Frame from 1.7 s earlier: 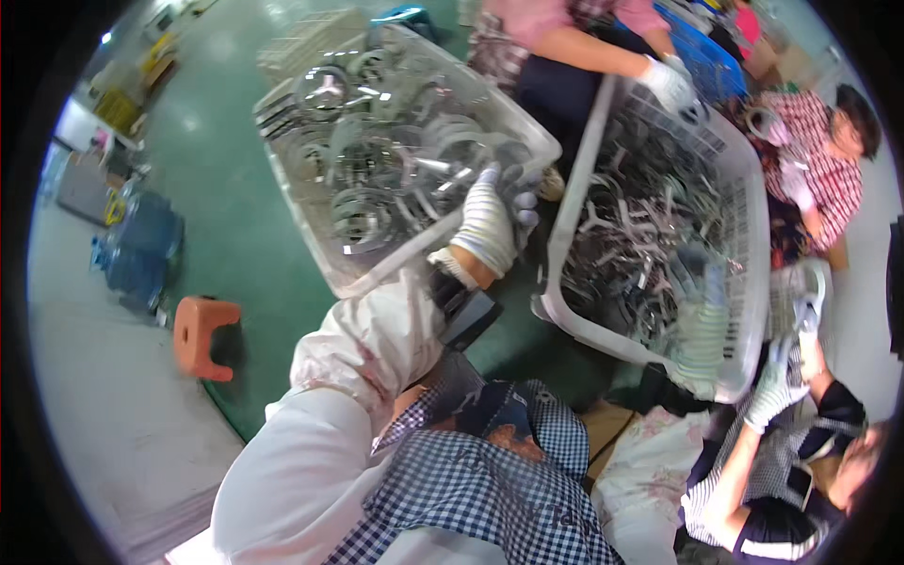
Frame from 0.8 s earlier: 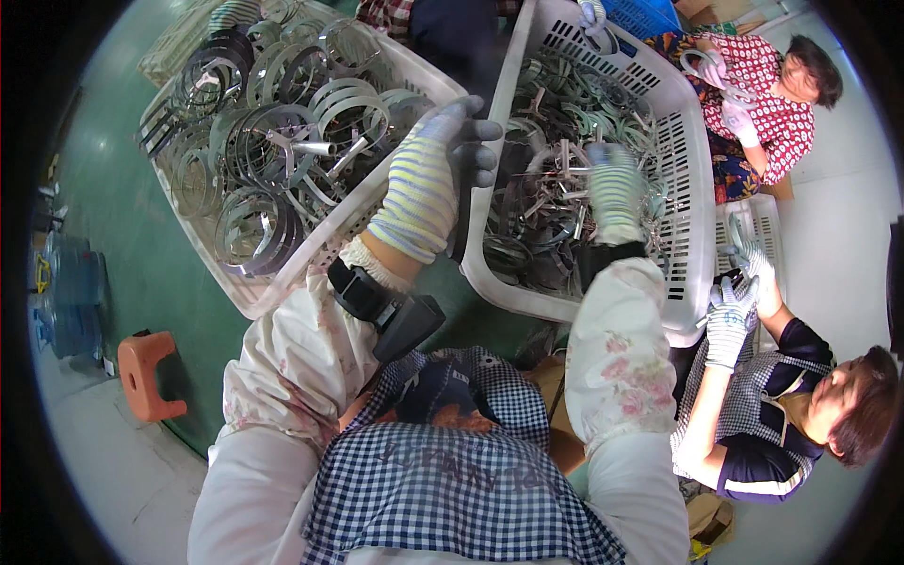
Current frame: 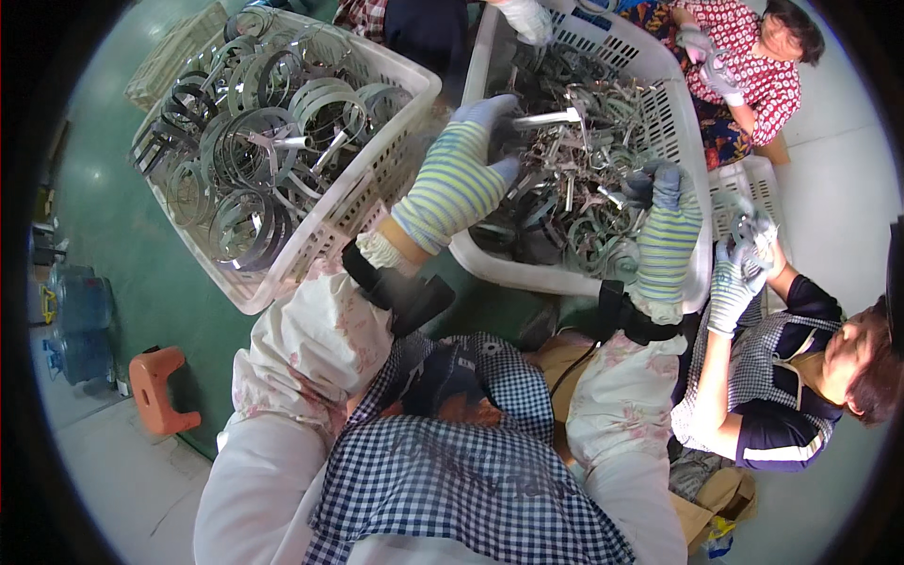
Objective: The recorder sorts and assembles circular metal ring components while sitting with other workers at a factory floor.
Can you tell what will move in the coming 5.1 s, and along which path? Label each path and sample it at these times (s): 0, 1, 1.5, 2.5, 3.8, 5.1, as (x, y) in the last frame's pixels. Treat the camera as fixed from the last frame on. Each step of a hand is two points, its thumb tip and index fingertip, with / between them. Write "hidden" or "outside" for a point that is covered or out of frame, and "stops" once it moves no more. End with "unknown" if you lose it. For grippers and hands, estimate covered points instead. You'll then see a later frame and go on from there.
three-pronged metal rack with wavy wires: (544, 121) (492, 137) (552, 169) (558, 184) (535, 145) (484, 88)
dark flat metal ring: (643, 191) (529, 209) (648, 184) (616, 188) (536, 132) (475, 80)
left hand: (516, 153)/(507, 102) (475, 82)/(511, 102) (542, 191)/(539, 171) (533, 211)/(527, 191) (540, 172)/(542, 170) (498, 100)/(512, 129)
right hand: (673, 164)/(645, 171) (582, 166)/(558, 183) (701, 183)/(674, 158) (651, 189)/(623, 178) (547, 176)/(584, 136) (505, 220)/(515, 208)

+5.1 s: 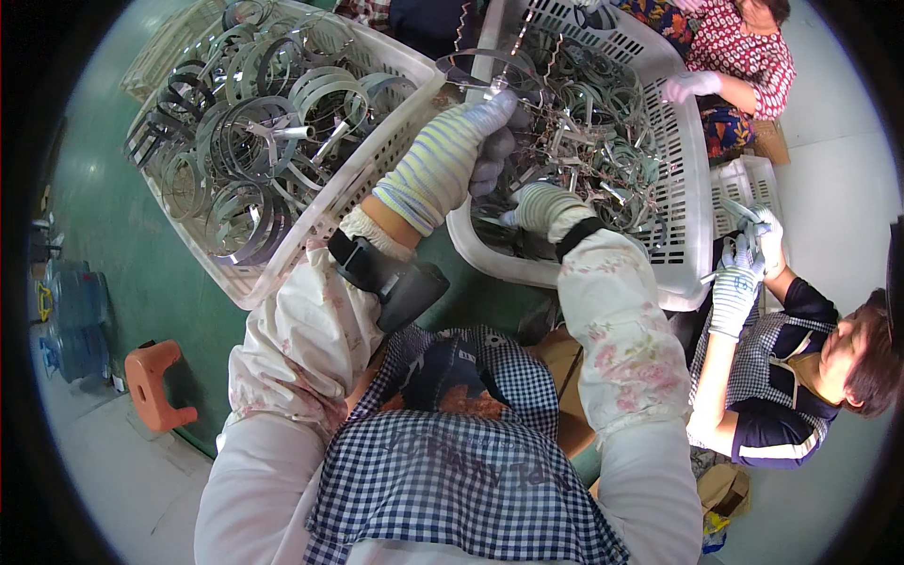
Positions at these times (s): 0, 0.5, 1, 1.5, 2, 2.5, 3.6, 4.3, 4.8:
three-pronged metal rack with wavy wires: (497, 82) (464, 74) (538, 127) (524, 115) (557, 167) (566, 173) (563, 176) (553, 192) (551, 196)
dark flat metal ring: (489, 73) (456, 63) (536, 119) (518, 107) (553, 163) (568, 174) (562, 176) (553, 195) (550, 196)
dark flat metal ring: hidden (539, 180) (561, 186) (603, 169) (660, 185) (642, 182) (647, 174) (617, 177) (591, 181)
light gray flat metal ring: hidden hidden hidden (552, 158) (509, 151) (508, 137) (504, 156) (486, 162) (502, 177)
left hand: (512, 94)/(524, 125) (488, 92)/(502, 111) (547, 146)/(563, 162) (540, 136)/(548, 139) (536, 183)/(541, 158) (539, 190)/(536, 163) (527, 202)/(531, 179) (520, 211)/(528, 181) (531, 210)/(540, 185)
right hand: (507, 215)/(518, 203) (570, 182)/(575, 177) (590, 172)/(600, 164) (630, 166)/(626, 160) (668, 180)/(665, 177) (687, 175)/(670, 173) (696, 195)/(674, 181) (624, 206)/(597, 207) (612, 204)/(586, 198)

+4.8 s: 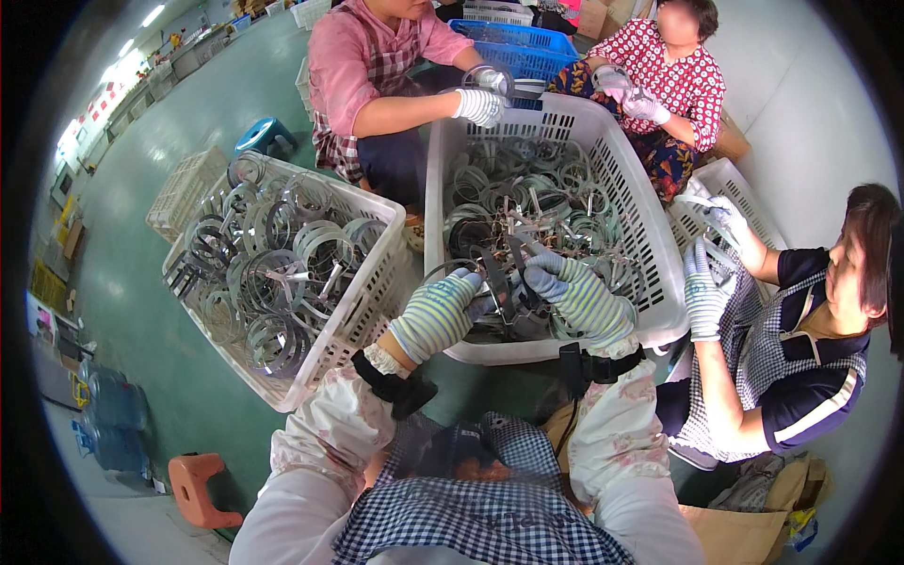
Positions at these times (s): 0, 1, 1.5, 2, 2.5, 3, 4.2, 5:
three-pronged metal rack with wavy wires: (497, 285) (442, 231) (443, 232) (495, 274) (499, 282) (476, 254) (346, 211) (346, 211)
dark flat metal ring: (496, 285) (439, 234) (440, 232) (490, 275) (494, 284) (468, 258) (338, 207) (338, 207)
dark flat metal ring: (520, 263) (446, 200) (444, 199) (519, 258) (524, 271) (493, 235) hidden hidden
light gray flat metal ring: (455, 282) (478, 282) (523, 275) (571, 260) (551, 250) (516, 211) hidden hidden
gray flat metal ring: hidden hidden hidden hidden hidden hidden (425, 250) (469, 274)
left hand: (484, 301)/(486, 280) (447, 249)/(464, 261) (449, 253)/(459, 247) (493, 300)/(499, 282) (483, 300)/(482, 283) (474, 279)/(479, 266) (394, 217)/(408, 224) (467, 241)/(479, 238)
right hand: (532, 274)/(519, 277) (504, 262)/(514, 253) (544, 258)/(527, 249) (618, 244)/(592, 253) (555, 260)/(534, 256) (564, 241)/(551, 237) (541, 254)/(550, 256) (556, 233)/(549, 251)

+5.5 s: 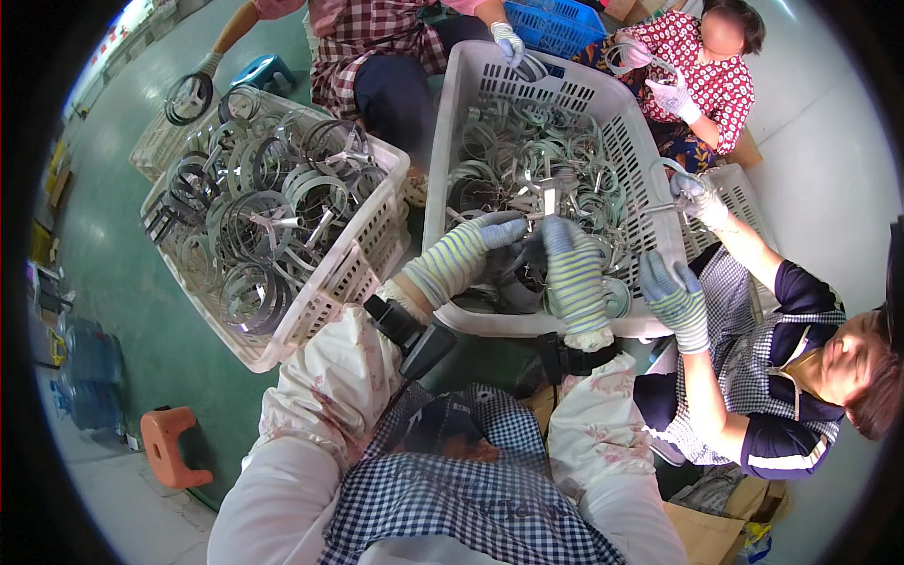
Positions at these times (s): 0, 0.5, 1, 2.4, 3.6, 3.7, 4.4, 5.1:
three-pronged metal rack with wavy wires: (548, 206) (462, 191) (459, 195) (505, 224) (488, 215) (487, 215) (510, 223) (494, 209)
gray flat metal ring: (511, 251) (497, 236) (584, 232) (576, 226) (538, 210) (538, 209) (547, 223) (509, 205)
left hand: (518, 219)/(530, 222) (451, 185)/(457, 222) (482, 213)/(486, 220) (475, 255)/(497, 225) (469, 206)/(501, 222) (469, 203)/(501, 227) (502, 220)/(501, 261) (480, 249)/(486, 183)
right hand: (550, 225)/(539, 232) (540, 226)/(518, 234) (625, 218)/(607, 233) (618, 224)/(586, 192) (577, 225)/(548, 226) (576, 227)/(548, 226) (587, 236)/(554, 225) (507, 247)/(566, 182)

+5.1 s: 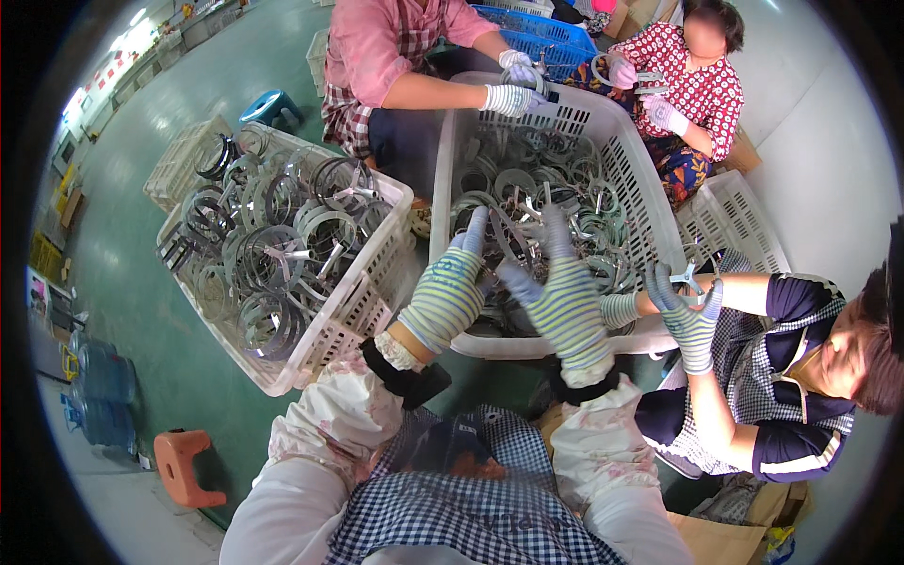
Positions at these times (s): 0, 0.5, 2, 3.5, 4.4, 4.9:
three-pronged metal rack with wavy wires: (492, 237) (488, 238) (463, 243) (442, 231) (457, 231) (488, 271)
gray flat metal ring: (504, 233) (496, 228) (473, 237) (445, 210) (455, 232) (484, 262)
bunch of dark metal rings: hidden hidden hidden (532, 292) (516, 310) (528, 296)
left hand: (481, 276)/(482, 213) (478, 258)/(491, 207) (446, 222)/(481, 229) (443, 253)/(451, 187) (481, 255)/(487, 243) (512, 275)/(524, 275)
right hand: (502, 274)/(556, 207) (497, 267)/(525, 217) (516, 262)/(528, 229) (545, 310)/(545, 291) (544, 305)/(534, 284) (537, 276)/(542, 236)

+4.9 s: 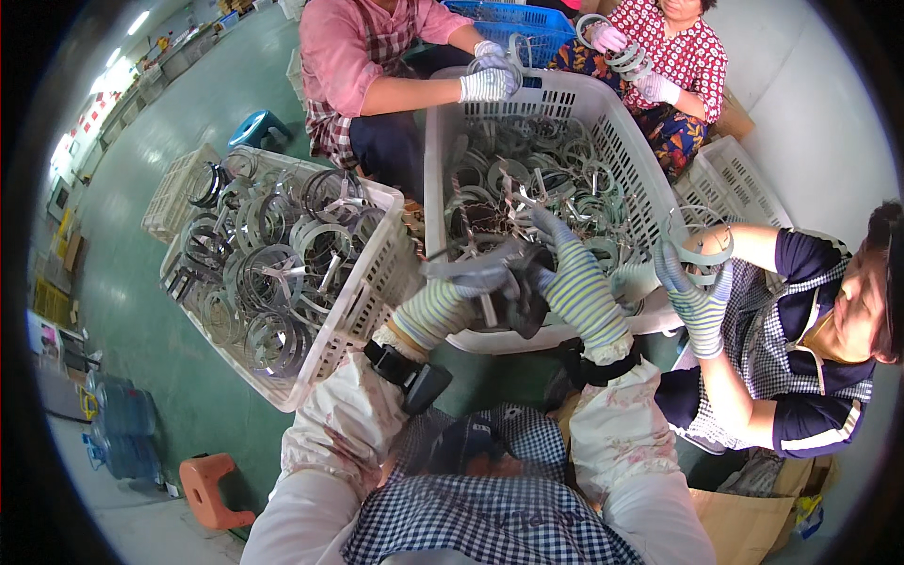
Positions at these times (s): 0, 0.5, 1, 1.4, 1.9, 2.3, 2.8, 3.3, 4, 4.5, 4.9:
three-pronged metal rack with wavy wires: (477, 268) (449, 260) (445, 264) (438, 255) (437, 241) (474, 249) (491, 268) (501, 282) (475, 253) (472, 255) (442, 230)
gray flat metal ring: (472, 260) (438, 258) (434, 261) (424, 250) (428, 236) (471, 249) (489, 265) (500, 282) (475, 252) (472, 257) (439, 231)
bunch of dark metal rings: (523, 290) (506, 263) (500, 259) (493, 249) (451, 262) (472, 256) (466, 281) (440, 272) (475, 288) (484, 314) (478, 294)
dark flat metal ring: hidden hidden (529, 257) (516, 251) (575, 240) (588, 237) (564, 244) (540, 252) (491, 224) (486, 222) (443, 193)
left hand: (500, 270)/(515, 269) (471, 272)/(483, 285) (465, 271)/(483, 279) (459, 253)/(476, 255) (455, 240)/(468, 241) (474, 271)/(490, 256) (494, 289)/(487, 280) (488, 303)/(485, 289) (482, 277)/(471, 267) (485, 278)/(497, 285) (448, 241)/(463, 273)
right hand: (530, 267)/(531, 225) (533, 247)/(542, 228) (544, 242)/(552, 228) (551, 237)/(558, 226) (572, 248)/(566, 250) (634, 239)/(613, 254) (606, 243)/(573, 218) (547, 270)/(528, 267) (484, 304)/(521, 212) (536, 256)/(537, 215) (526, 261)/(533, 231)

